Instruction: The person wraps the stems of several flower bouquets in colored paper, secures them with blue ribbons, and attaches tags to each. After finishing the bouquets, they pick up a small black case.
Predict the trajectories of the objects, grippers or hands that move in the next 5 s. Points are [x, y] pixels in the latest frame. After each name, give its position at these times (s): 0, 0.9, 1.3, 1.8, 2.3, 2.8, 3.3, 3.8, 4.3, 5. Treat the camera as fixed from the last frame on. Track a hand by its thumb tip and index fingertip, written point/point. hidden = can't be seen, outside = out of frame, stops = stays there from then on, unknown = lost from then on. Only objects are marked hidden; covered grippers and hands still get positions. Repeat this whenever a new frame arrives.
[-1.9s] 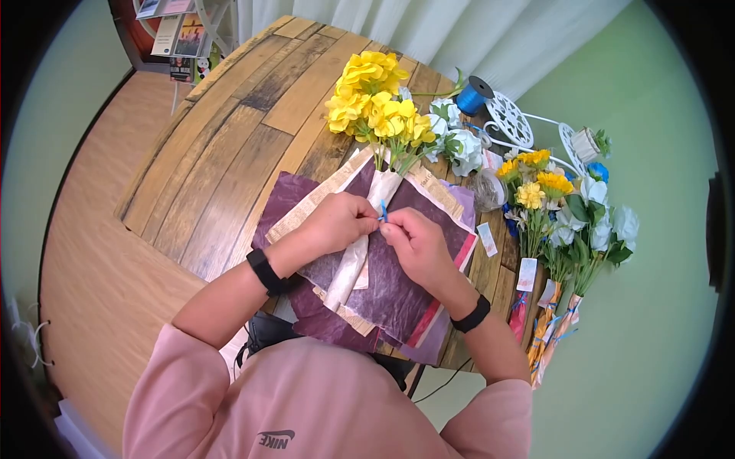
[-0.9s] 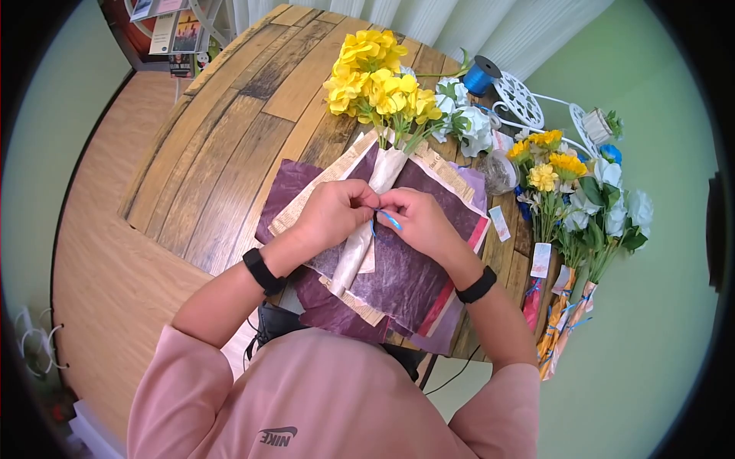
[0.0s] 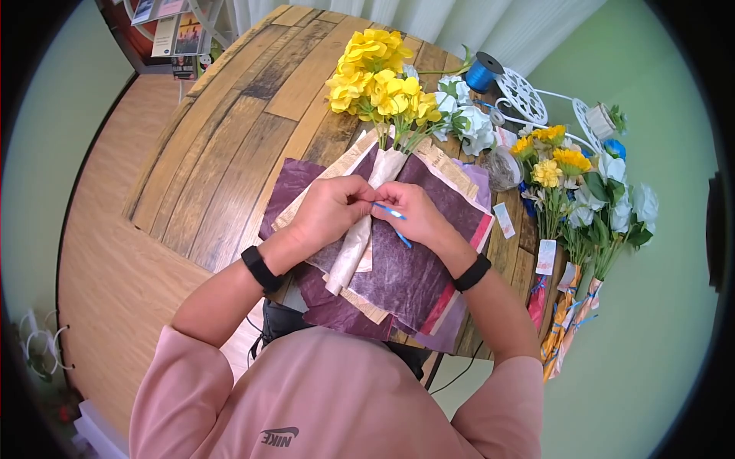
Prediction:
left hand: [370, 207]/[369, 200] [365, 201]/[363, 194] [364, 200]/[358, 195] [365, 196]/[367, 197] [371, 203]/[365, 203] [362, 202]/[362, 194] [366, 197]/[361, 190] [365, 201]/[359, 195] [343, 203]/[339, 201] [311, 173]/[306, 151]
right hand: [374, 208]/[373, 204] [375, 208]/[375, 208] [371, 200]/[366, 197] [374, 201]/[375, 204] [375, 203]/[376, 206] [372, 202]/[372, 204] [373, 197]/[367, 194] [380, 196]/[378, 198] [399, 192]/[403, 195] [394, 193]/[392, 188]

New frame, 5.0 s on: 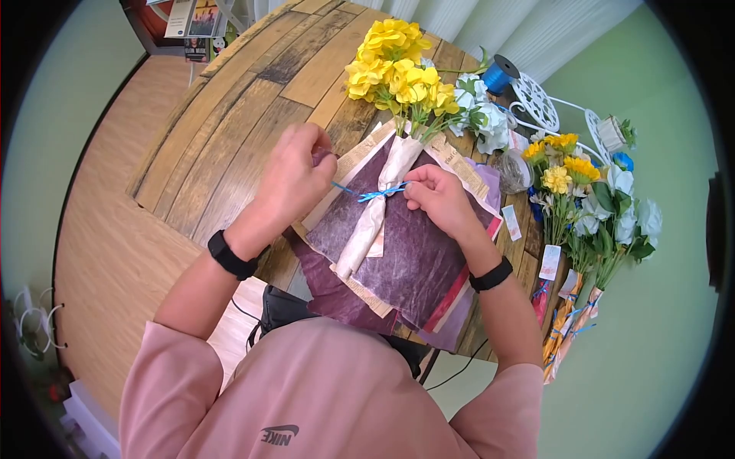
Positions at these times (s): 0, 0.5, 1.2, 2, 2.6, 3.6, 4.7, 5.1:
left hand: [327, 160]/[323, 137] [367, 184]/[360, 194] [388, 180]/[389, 171] [390, 195]/[390, 185] [391, 178]/[392, 179] [378, 184]/[381, 181] [380, 185]/[376, 178] [379, 189]/[373, 180]
right hand: [408, 187]/[405, 181] [402, 191]/[400, 185] [405, 190]/[403, 184] [398, 190]/[394, 180] [398, 192]/[394, 186] [386, 193]/[382, 187] stops

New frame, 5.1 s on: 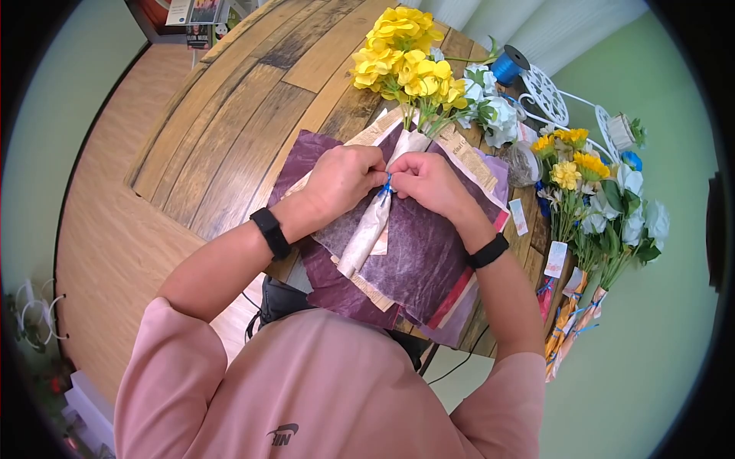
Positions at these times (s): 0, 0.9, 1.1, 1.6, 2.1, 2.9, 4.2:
yellow flower bouquet wrapped in cream paper: [415, 134] [414, 135] [413, 134] [414, 133] [413, 135] [423, 128] [430, 87]
thin blue ribbon: [388, 185] [389, 185] [389, 185] [389, 185] [390, 186] [397, 169] [403, 133]
left hand: [384, 178]/[378, 169] [364, 177]/[367, 167] [370, 191]/[377, 165] [377, 185]/[380, 168] [374, 185]/[370, 184] [399, 187]/[399, 202] [399, 171]/[405, 182]
right hand: [391, 181]/[388, 181] [408, 184]/[405, 185] [405, 187]/[401, 185] [398, 183]/[400, 187] [403, 178]/[402, 184] [410, 179]/[398, 190] [494, 147]/[492, 149]

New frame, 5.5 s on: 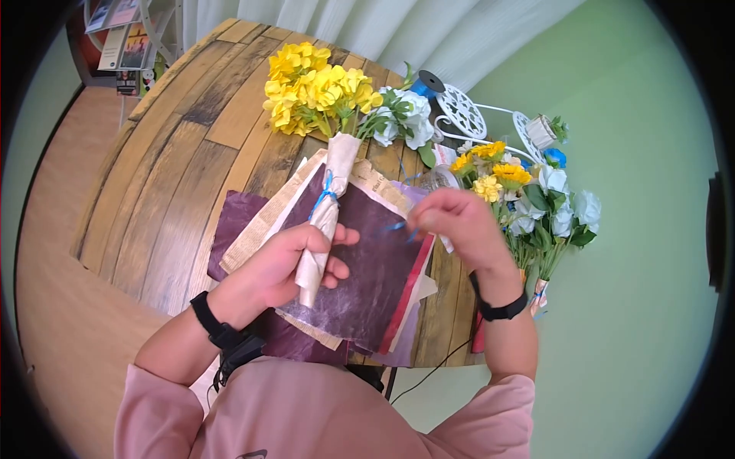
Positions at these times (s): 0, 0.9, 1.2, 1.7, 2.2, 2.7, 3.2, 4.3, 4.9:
yellow flower bouquet wrapped in cream paper: [342, 142] [332, 147] [329, 155] [334, 161] [326, 132] [328, 155] [336, 153] [341, 163] [341, 161]
thin blue ribbon: [326, 193] [310, 194] [306, 203] [315, 213] [307, 219] [314, 206] [327, 209] hidden [335, 217]
thin blue ribbon: [397, 227] [367, 253] [356, 245] [323, 255] [255, 244] [309, 243] [333, 249] [319, 247] [337, 253]
left hand: [324, 244]/[342, 235] [304, 242]/[316, 235] [307, 257]/[308, 246] [316, 261]/[318, 252] [314, 251]/[305, 258] [301, 231]/[325, 250] [316, 223]/[344, 245] [314, 246]/[303, 247] [324, 242]/[335, 249]
right hand: [423, 215]/[415, 214] [409, 260]/[399, 265] [394, 255]/[395, 264] [337, 255]/[338, 253] [274, 188]/[270, 176] [345, 206]/[340, 212] [281, 218]/[265, 243] [296, 226]/[286, 227] [295, 215]/[273, 254]

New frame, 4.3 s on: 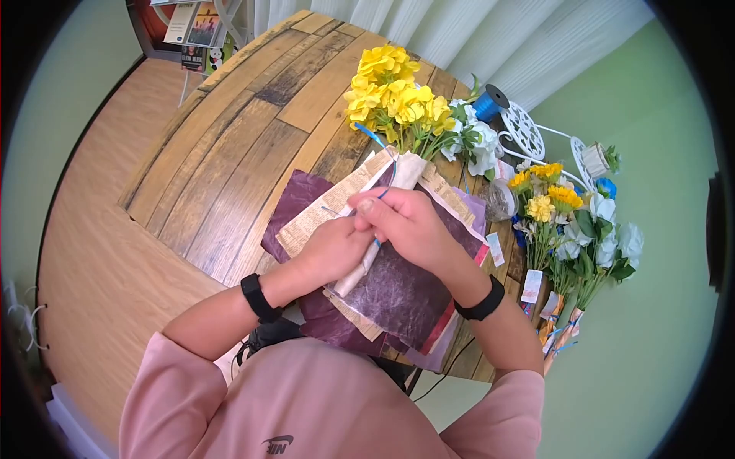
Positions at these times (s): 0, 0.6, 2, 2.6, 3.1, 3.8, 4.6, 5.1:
yellow flower bouquet wrapped in cream paper: [411, 160] [414, 156] [407, 182] [417, 181] [421, 174] [424, 178] [422, 177] [418, 183]
thin blue ribbon: hidden [399, 207] hidden [397, 229] stops
thin blue ribbon: [380, 235] [397, 243] [382, 209] [422, 243] [396, 254] [433, 239] [399, 241] [389, 257]
left hand: [374, 234]/[361, 234] [387, 230]/[397, 239] [390, 253]/[391, 246] [393, 263]/[401, 242] [370, 220]/[371, 227] [410, 263]/[416, 254] [399, 232]/[400, 245] [386, 253]/[388, 250]
right hand: [366, 209]/[353, 210] [361, 202]/[333, 235] [376, 264]/[369, 258] [407, 245]/[392, 244] [429, 252]/[414, 261] [406, 245]/[403, 226] [397, 260]/[393, 248] [390, 261]/[388, 257]

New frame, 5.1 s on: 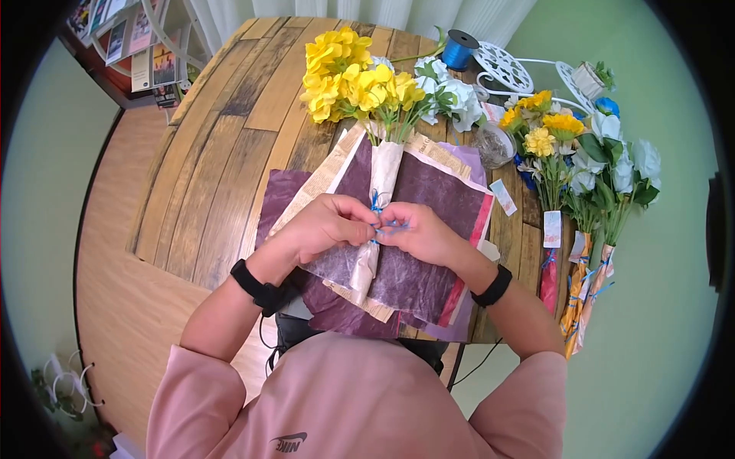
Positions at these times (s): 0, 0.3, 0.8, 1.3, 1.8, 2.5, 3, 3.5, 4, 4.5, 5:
yellow flower bouquet wrapped in cream paper: [388, 148] [385, 149] [382, 141] [378, 146] [379, 143] [370, 156] [375, 156] [376, 154] [373, 145] stops
thin blue ribbon: [378, 233] [381, 229] [382, 222] [360, 235] [366, 229] [382, 233] [372, 250] [365, 247] [356, 238] [355, 230] [356, 226]
left hand: [371, 229]/[374, 225] [364, 220]/[366, 211] [370, 220]/[366, 212] [347, 234]/[344, 235] [332, 212]/[331, 221] [369, 237]/[364, 237] [367, 239]/[369, 238] [362, 243]/[361, 233] [350, 224]/[349, 217] [355, 223]/[348, 218] [334, 232]/[332, 227]
right hand: [380, 236]/[378, 233] [377, 233]/[376, 233] [384, 216]/[375, 215] [403, 242]/[404, 247] [410, 240]/[413, 243] [399, 246]/[403, 243] [375, 243]/[373, 239] [370, 240]/[371, 235] [367, 220]/[358, 213] [366, 218]/[364, 216] [384, 211]/[386, 213]

